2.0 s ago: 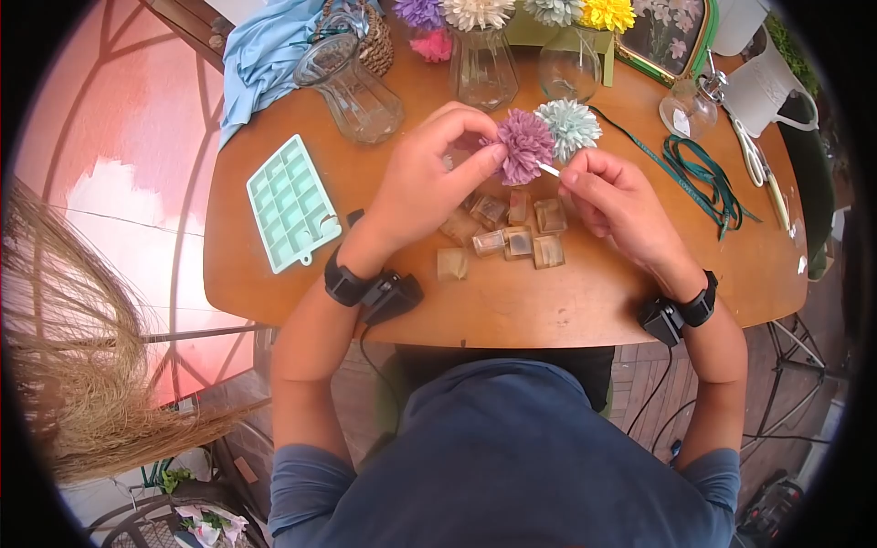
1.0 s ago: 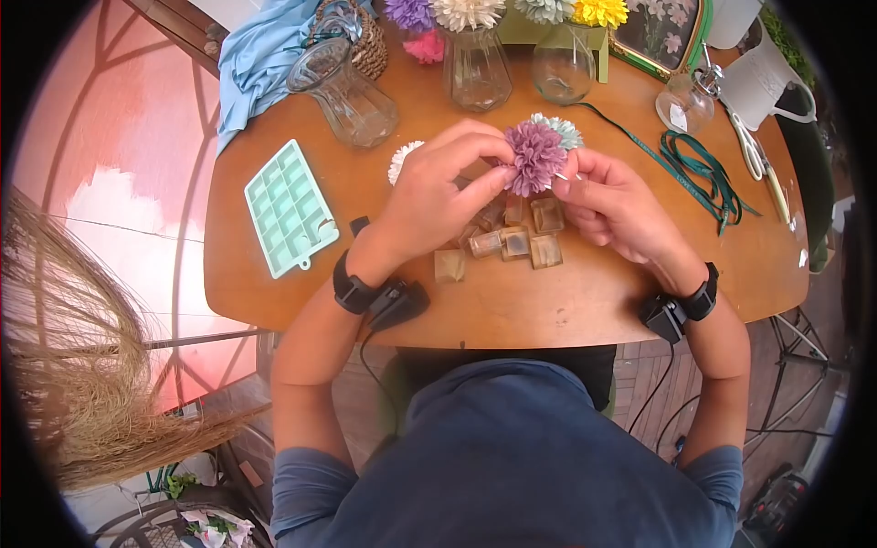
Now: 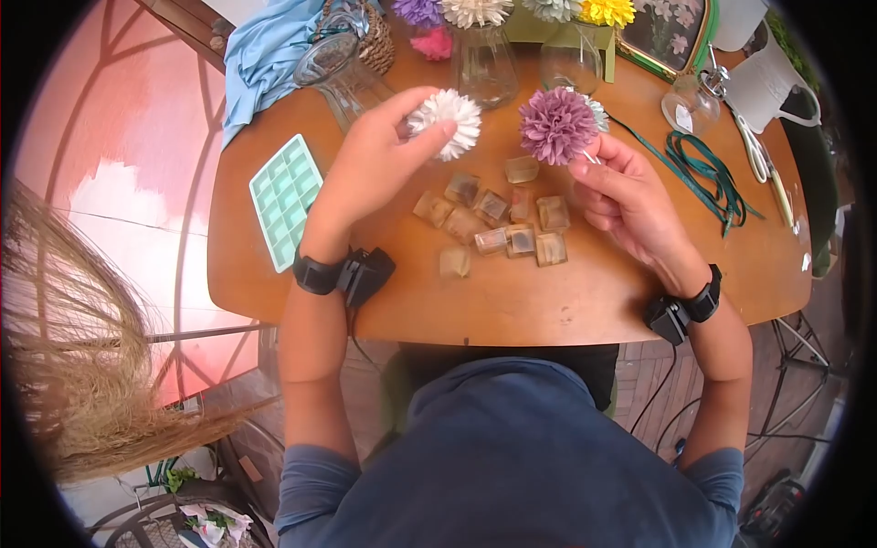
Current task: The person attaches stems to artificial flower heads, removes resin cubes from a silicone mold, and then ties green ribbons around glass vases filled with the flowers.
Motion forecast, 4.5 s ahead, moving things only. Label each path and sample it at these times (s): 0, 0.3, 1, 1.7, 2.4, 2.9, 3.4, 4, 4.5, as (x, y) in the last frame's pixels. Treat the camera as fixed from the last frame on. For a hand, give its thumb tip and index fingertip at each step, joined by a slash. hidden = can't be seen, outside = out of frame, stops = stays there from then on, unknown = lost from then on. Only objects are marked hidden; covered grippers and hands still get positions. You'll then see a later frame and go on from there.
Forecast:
purple and pale teal artificial flower bunch: (558, 126) (562, 127) (567, 125) (566, 127) (607, 176) (594, 145) (484, 23) (308, 41) (274, 74)
white artificial flower: (445, 125) (497, 144) (511, 154) (524, 164) (577, 189) (550, 140) (414, 30) (306, 51) (306, 58)
left hand: (450, 132)/(449, 106) (487, 132)/(506, 117) (494, 136)/(510, 133) (522, 162)/(520, 143) (603, 215)/(601, 138) (582, 162)/(577, 115) (480, 54)/(480, 18) (301, 24)/(288, 12) (279, 179)/(270, 164)
right hand: (576, 162)/(583, 168) (578, 163)/(584, 172) (570, 175)/(576, 174) (554, 184)/(554, 187) (553, 234)/(555, 235) (563, 206)/(560, 221) (552, 222)/(547, 222) (549, 234)/(546, 224) (562, 273)/(552, 225)

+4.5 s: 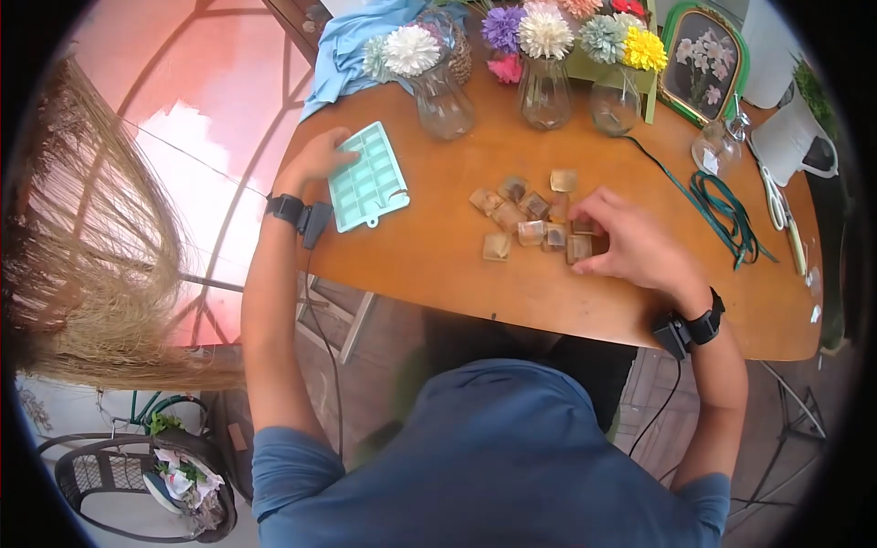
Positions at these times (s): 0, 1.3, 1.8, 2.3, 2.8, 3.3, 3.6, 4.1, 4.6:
mint green silicone mold: (366, 177) (550, 229) (561, 251) stops
resin cube with pale inclusion: (578, 248) hidden (592, 213) (592, 218) (592, 222) hidden hidden hidden hidden
resin cube with reddish-brown shell: (496, 247) (496, 247) (496, 247) (527, 170) (546, 165) (568, 202) (572, 200) (566, 218) (565, 220)
resin cube with orange shell: (532, 233) (532, 233) (532, 233) (532, 233) hidden hidden hidden (549, 179) (548, 167)
left hand: (356, 152)/(349, 140) (520, 208)/(501, 176) (524, 186)/(511, 187) (529, 181)/(535, 159) (542, 176)/(554, 159) (558, 215)/(563, 197) (554, 208)/(562, 188) (542, 190)/(544, 177) (541, 178)/(544, 163)
right hand: (586, 262)/(582, 221) (610, 188)/(608, 173) (597, 227)/(603, 205) (599, 229)/(591, 201) (597, 228)/(588, 206) (575, 216)/(573, 182) (577, 213)/(577, 180) (576, 230)/(567, 209) (579, 209)/(572, 181)

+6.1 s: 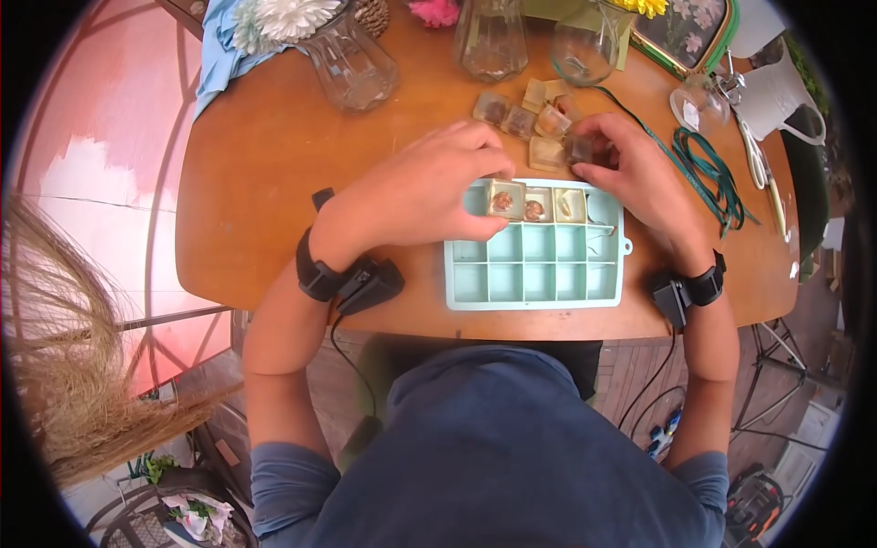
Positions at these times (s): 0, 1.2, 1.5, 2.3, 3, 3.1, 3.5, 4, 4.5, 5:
resin cube with black inclusion: (582, 149) (543, 240) stops
yellowish translucent resin cube: (547, 153) (547, 153) (547, 153) (547, 153) (560, 162) (560, 163) (571, 161) (577, 155) (577, 207) (576, 244)
resin cube with speckled brown inclusion: (518, 121) (518, 121) (518, 121) (518, 121) (524, 139) (520, 137) (490, 136) (483, 132) (486, 149) (481, 152)
left hand: (492, 217)/(501, 178) (507, 203)/(494, 185) (509, 203)/(491, 185) (494, 143)/(506, 118) (510, 156)/(512, 128) (513, 159)/(520, 128) (504, 158)/(503, 132) (486, 146)/(499, 110) (484, 167)/(498, 138) (483, 176)/(487, 156)
right hand: (586, 167)/(584, 136) (556, 262)/(563, 234) (553, 263)/(542, 230) (564, 190)/(549, 157) (561, 180)/(546, 153) (560, 180)/(548, 155) (565, 174)/(570, 159) (573, 163)/(572, 141) (583, 233)/(597, 194) (589, 268)/(568, 231)

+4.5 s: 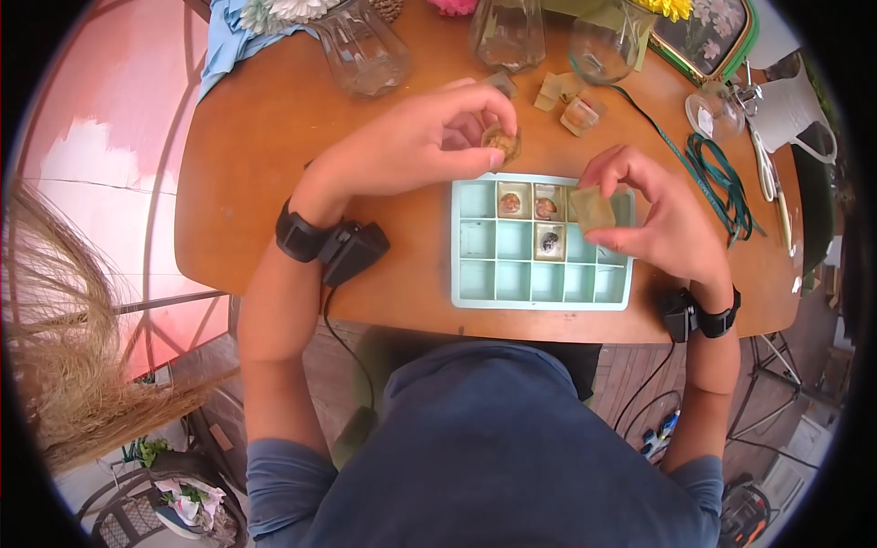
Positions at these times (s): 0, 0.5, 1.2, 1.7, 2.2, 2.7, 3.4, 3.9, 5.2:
yellowish translucent resin cube: (591, 208) (587, 245) stops
resin cube with speckled brown inclusion: (500, 142) (495, 145) (478, 195) stops
resin cube with dark purple shell: (497, 85) (497, 85) (497, 85) (497, 85) (497, 85) (497, 85) (507, 96) (498, 120) (513, 234)
resin cube with red-orange inclusion: (580, 115) (580, 115) (580, 115) (580, 115) (580, 115) (580, 115) (591, 124) (562, 129) (591, 145)
left hand: (498, 161)/(513, 132) (496, 170)/(501, 150) (465, 219)/(460, 194) (485, 202)/(469, 184) (485, 203)/(468, 179) (489, 201)/(469, 177) (499, 127)/(507, 92) (504, 138)/(511, 111) (499, 255)/(528, 230)
right hand: (596, 235)/(613, 196) (599, 271)/(580, 232) (588, 264)/(584, 234) (597, 257)/(586, 233) (596, 250)/(611, 209) (593, 246)/(615, 203) (593, 158)/(590, 109) (584, 157)/(580, 126) (600, 170)/(588, 129)

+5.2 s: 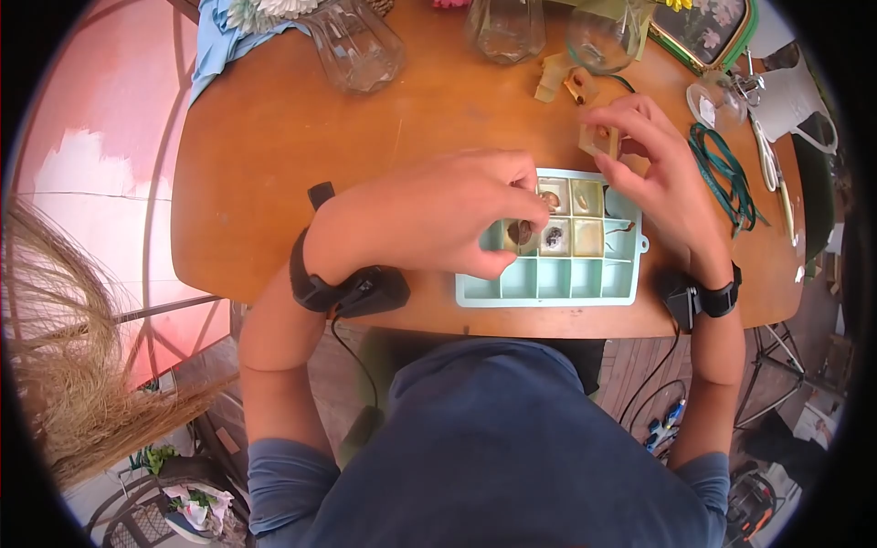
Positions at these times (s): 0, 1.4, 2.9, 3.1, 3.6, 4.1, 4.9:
resin cube with red-orange inclusion: (599, 138) (551, 281) stops
resin cube with dark red inclusions: (581, 88) (581, 88) (581, 88) (580, 91) (591, 231) (588, 288) (587, 285)
left hand: (504, 254)/(534, 227) (509, 255)/(510, 230) (516, 145)/(500, 132) (508, 125)/(494, 120) (503, 113)/(492, 113) stops
right hand: (606, 163)/(593, 121) (566, 306)/(554, 275) (606, 121)/(591, 69) (592, 118)/(577, 81) (613, 240)/(618, 215) (599, 303)/(606, 274) (605, 290)/(599, 272)

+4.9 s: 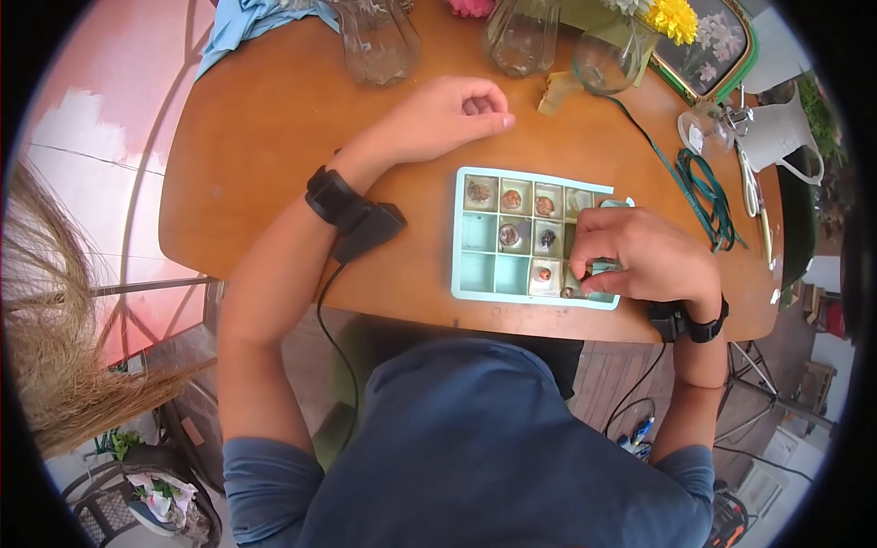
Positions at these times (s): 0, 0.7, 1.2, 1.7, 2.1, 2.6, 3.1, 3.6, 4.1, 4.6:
amber translucent resin cube: (552, 97) (552, 115) (559, 145) (546, 190) (508, 279) (505, 276) stops
amber translucent resin cube: (565, 84) (565, 84) (565, 84) (565, 84) (565, 84) (565, 84) (578, 135) (497, 231) (467, 234) (466, 234)
right hand: (593, 290)/(588, 272) (571, 132)/(563, 100) (582, 167)/(581, 153) (569, 214)/(563, 187) (537, 299)/(513, 268) (534, 273)/(528, 248) (574, 151)/(564, 122) (522, 250)/(489, 220) (497, 262)/(495, 232) (499, 259)/(498, 233)

